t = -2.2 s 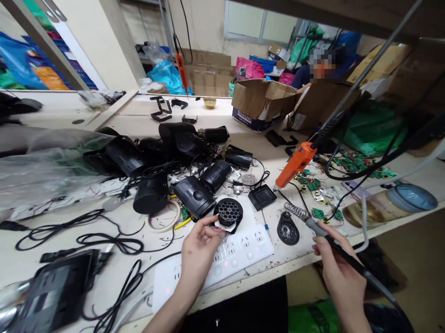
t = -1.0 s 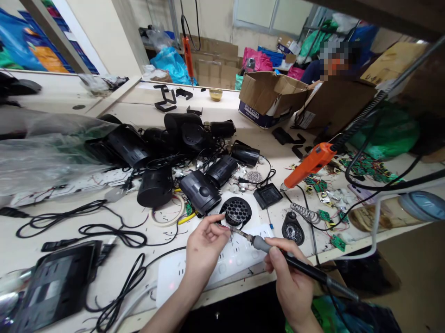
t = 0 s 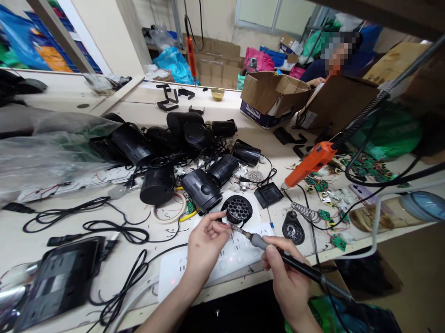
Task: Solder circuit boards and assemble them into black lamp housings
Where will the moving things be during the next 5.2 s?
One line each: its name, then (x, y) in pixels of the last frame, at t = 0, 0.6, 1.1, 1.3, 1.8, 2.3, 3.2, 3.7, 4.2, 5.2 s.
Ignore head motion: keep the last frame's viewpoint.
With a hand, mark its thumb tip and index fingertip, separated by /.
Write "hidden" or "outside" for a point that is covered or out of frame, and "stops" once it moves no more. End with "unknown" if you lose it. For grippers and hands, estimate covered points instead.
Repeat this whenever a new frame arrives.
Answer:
soldering iron: (286, 258) (302, 266) (406, 279) (400, 273) (358, 270) (310, 268) (291, 258) (294, 265) (319, 257) (348, 248)
left hand: (232, 228)/(225, 215) (232, 228)/(225, 215) (233, 228)/(226, 214) (233, 228)/(226, 214) (233, 227)/(225, 215) (233, 227)/(224, 214) (234, 228)/(226, 214) (233, 227)/(225, 215) (234, 227)/(225, 215) (236, 220)/(226, 210)
right hand: (269, 247)/(263, 240) (286, 253)/(278, 246) (383, 256)/(379, 254) (370, 244)/(365, 242) unknown

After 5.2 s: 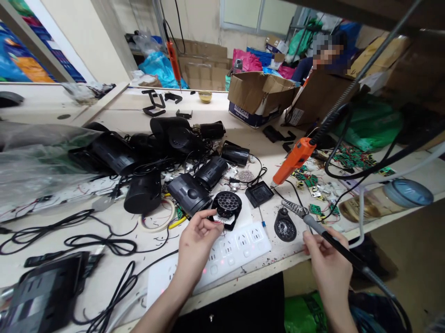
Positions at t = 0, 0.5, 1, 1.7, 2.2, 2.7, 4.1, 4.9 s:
black lamp housing with honeycomb lens: (226, 208) (231, 198) stops
black power cord with plug: (115, 298) (115, 298) (105, 297) (203, 251) (231, 238) (226, 211) (219, 231) (216, 232)
left hand: (224, 222)/(215, 212) (176, 227)/(172, 224) (112, 310)/(88, 327) (205, 229)/(190, 232) (228, 232)/(224, 228) (216, 227)/(213, 234) (229, 272)/(230, 243) (228, 272)/(227, 238)
right hand: (304, 231)/(318, 225) (268, 253)/(267, 250) (187, 295)/(181, 305) (196, 296)/(197, 295) (247, 240)/(246, 245) (246, 235)/(252, 248) (243, 241)/(240, 245) (244, 239)/(239, 243)

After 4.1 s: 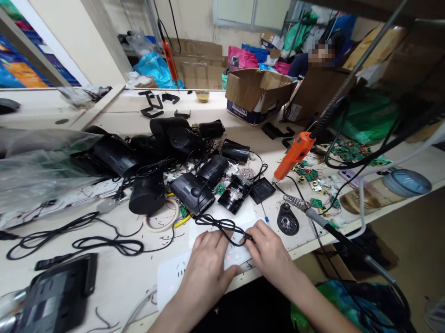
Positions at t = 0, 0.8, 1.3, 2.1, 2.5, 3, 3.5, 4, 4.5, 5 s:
black power cord with plug: (224, 228) (221, 228) (222, 226) (222, 226) (222, 226) (221, 226) (221, 228) (236, 202) (229, 216) (225, 224)
left hand: (235, 266)/(235, 238) (234, 267)/(232, 234) (236, 267)/(232, 235) (235, 266)/(233, 235) (235, 266)/(233, 236) (234, 267)/(232, 237) (234, 268)/(233, 237) (231, 265)/(231, 233) (231, 265)/(237, 247) (233, 256)/(240, 247)
right hand: (248, 236)/(244, 240) (248, 234)/(243, 238) (252, 241)/(244, 231) (248, 239)/(248, 235) (247, 237)/(244, 240) (247, 236)/(244, 241) (248, 236)/(245, 242) (251, 228)/(250, 232) (249, 235)/(249, 240) (249, 238)/(247, 242)

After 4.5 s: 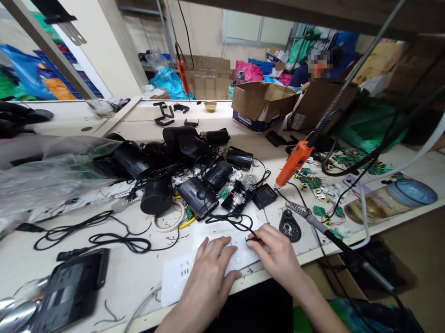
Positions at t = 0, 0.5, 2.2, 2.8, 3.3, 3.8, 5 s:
black lamp housing with honeycomb lens: (237, 198) (237, 198) (239, 201) (245, 199) (207, 212) (193, 215) (190, 220)
black power cord with plug: (232, 220) (228, 228) (164, 238) (128, 239) (135, 245) stops
small green circuit board: (224, 193) (224, 193) (224, 193) (225, 223) (220, 248) (210, 248) (200, 243)
left hand: (232, 269)/(239, 251) (234, 258)/(241, 250) (164, 205)/(191, 197) (211, 224)/(217, 226) (208, 229)/(212, 203) (194, 225)/(199, 204) (188, 217)/(196, 214)
right hand: (251, 239)/(250, 244) (250, 242)/(248, 246) (246, 211)/(248, 210) (254, 211)/(257, 209) (231, 221)/(230, 219) (228, 232)/(229, 236) (218, 236)/(198, 236)

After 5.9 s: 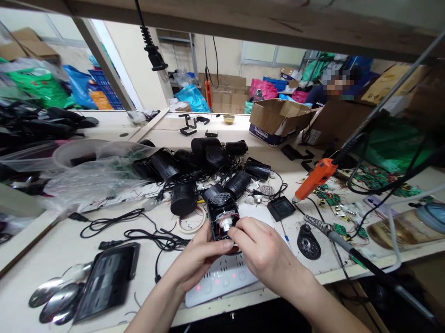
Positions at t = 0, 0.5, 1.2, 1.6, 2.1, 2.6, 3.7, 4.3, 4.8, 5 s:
black lamp housing with honeycomb lens: (223, 220) (207, 207) (170, 210) (172, 211) (190, 214) (192, 213) (195, 215) (206, 216) (209, 216) (211, 218)
black power cord with plug: (170, 242) (170, 242) (214, 256) (217, 262) (221, 260) (221, 262) (212, 281) (211, 279) (208, 277) (212, 253)
left hand: (234, 242)/(230, 217) (219, 224)/(212, 210) (187, 223)/(178, 210) (188, 222)/(173, 207) (203, 228)/(192, 213) (208, 225)/(189, 207) (210, 229)/(200, 213) (215, 231)/(208, 220) (220, 234)/(211, 221) unknown
right hand: (238, 236)/(227, 241) (228, 251)/(235, 227) (213, 217)/(209, 218) (215, 221)/(214, 231) (219, 223)/(212, 225) (228, 226)/(213, 222) (228, 234)/(214, 227) (229, 242)/(217, 235) (229, 243)/(215, 240) (225, 241)/(217, 240)

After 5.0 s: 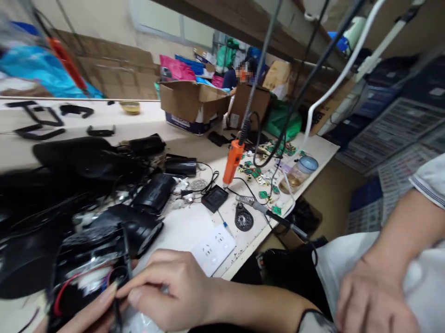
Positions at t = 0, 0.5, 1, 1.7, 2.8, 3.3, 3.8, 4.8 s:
black lamp housing with honeycomb lens: (89, 276) (120, 271) (136, 273) (144, 279) (134, 273) (141, 270) (141, 272) (154, 268)
black power cord with plug: (117, 316) outside outside outside outside outside outside outside
right hand: (129, 292)/(113, 300) (182, 239)/(170, 243) (163, 265)/(161, 273) (186, 245)/(176, 251) (159, 320)/outside (146, 331)/(140, 310) (153, 312)/(143, 308) (148, 330)/(155, 305)

